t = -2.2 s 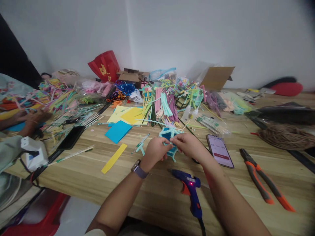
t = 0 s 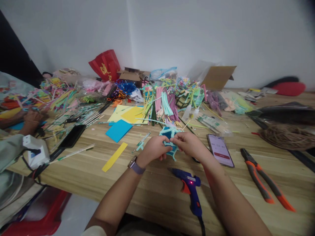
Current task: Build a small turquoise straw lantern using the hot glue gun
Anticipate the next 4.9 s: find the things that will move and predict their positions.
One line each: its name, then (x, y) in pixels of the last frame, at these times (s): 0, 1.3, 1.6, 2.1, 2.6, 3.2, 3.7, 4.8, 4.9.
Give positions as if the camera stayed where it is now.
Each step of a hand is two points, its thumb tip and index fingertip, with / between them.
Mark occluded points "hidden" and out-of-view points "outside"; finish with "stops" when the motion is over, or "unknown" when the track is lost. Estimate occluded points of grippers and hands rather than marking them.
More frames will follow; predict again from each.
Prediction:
left hand: (172, 149)/(171, 146) (171, 145)/(170, 147) (170, 144)/(169, 146) (169, 140)/(169, 140) (168, 138)/(169, 139) (169, 139)/(169, 141) (171, 144)/(169, 141) (173, 142)/(170, 146) (173, 142)/(170, 146)
right hand: (170, 139)/(178, 147) (180, 138)/(179, 142) (181, 145)/(173, 142) (179, 140)/(175, 142) (177, 138)/(173, 138) (179, 139)/(173, 139) (172, 136)/(176, 142) (192, 184)/(196, 192) (190, 190)/(194, 195)

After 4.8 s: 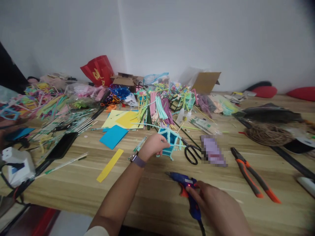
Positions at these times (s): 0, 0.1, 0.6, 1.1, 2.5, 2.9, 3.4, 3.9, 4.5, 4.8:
blue hot glue gun: (188, 186) (188, 186) (195, 183) (208, 162) (198, 153) (196, 154) stops
left hand: (169, 146)/(166, 150) (169, 146)/(166, 150) (164, 139)/(164, 139) (144, 151)/(140, 150) (167, 142)/(168, 142) (167, 145)/(168, 145) stops
right hand: (190, 187)/(194, 195) (188, 193)/(192, 198) (193, 193)/(195, 192) (204, 168)/(199, 160) (190, 154)/(188, 156) (187, 155)/(186, 158) (187, 155)/(186, 161) (186, 155)/(186, 161) stops

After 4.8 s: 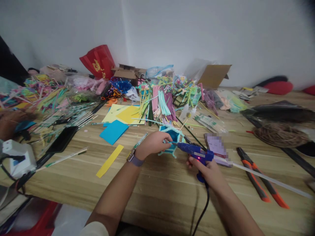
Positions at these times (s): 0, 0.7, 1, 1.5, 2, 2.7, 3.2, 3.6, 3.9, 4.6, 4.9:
blue hot glue gun: (199, 157) (200, 158) (200, 158) (200, 159) (200, 158) (203, 159) (186, 186) (180, 181) (179, 185) stops
short turquoise straw piece: (141, 155) (141, 155) (141, 155) (141, 155) (141, 155) (141, 155) (141, 155) (142, 155) (159, 163) (169, 143) (169, 143)
left hand: (170, 145)/(171, 144) (169, 145)/(171, 145) (169, 145)/(171, 145) (170, 145)/(171, 145) (169, 145)/(172, 145) (169, 145)/(171, 145) (151, 137)/(152, 136) (138, 152)/(141, 152) (153, 156)/(156, 157) (170, 146)/(170, 141) (171, 146)/(170, 145)
right hand: (187, 157)/(189, 161) (187, 159)/(190, 164) (188, 160)/(190, 164) (188, 159)/(191, 165) (189, 159)/(192, 165) (193, 158)/(194, 162) (181, 195)/(180, 193) (173, 186)/(186, 196) (174, 168)/(183, 178) (172, 140)/(177, 145) (171, 140)/(175, 145)

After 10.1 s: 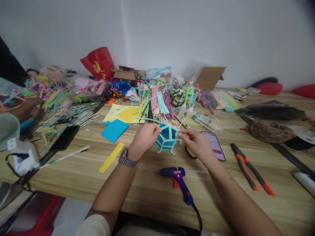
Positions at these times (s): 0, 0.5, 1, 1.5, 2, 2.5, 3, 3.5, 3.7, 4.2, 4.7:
blue hot glue gun: (177, 178) (178, 180) (224, 175) (199, 139) (196, 140) (195, 140) stops
left hand: (159, 129)/(159, 136) (163, 126)/(166, 126) (168, 125)/(166, 125) (173, 130)/(166, 132) (171, 131)/(168, 136) (171, 132)/(168, 138) (170, 133)/(167, 138) stops
right hand: (178, 134)/(179, 137) (183, 192)/(181, 189) (225, 185)/(209, 178) (191, 141)/(187, 137) (187, 142)/(184, 140) (186, 141)/(183, 141) (185, 142)/(184, 144) (185, 141)/(184, 146) (185, 142)/(185, 145) (184, 142)/(185, 144) (184, 141)/(185, 148)

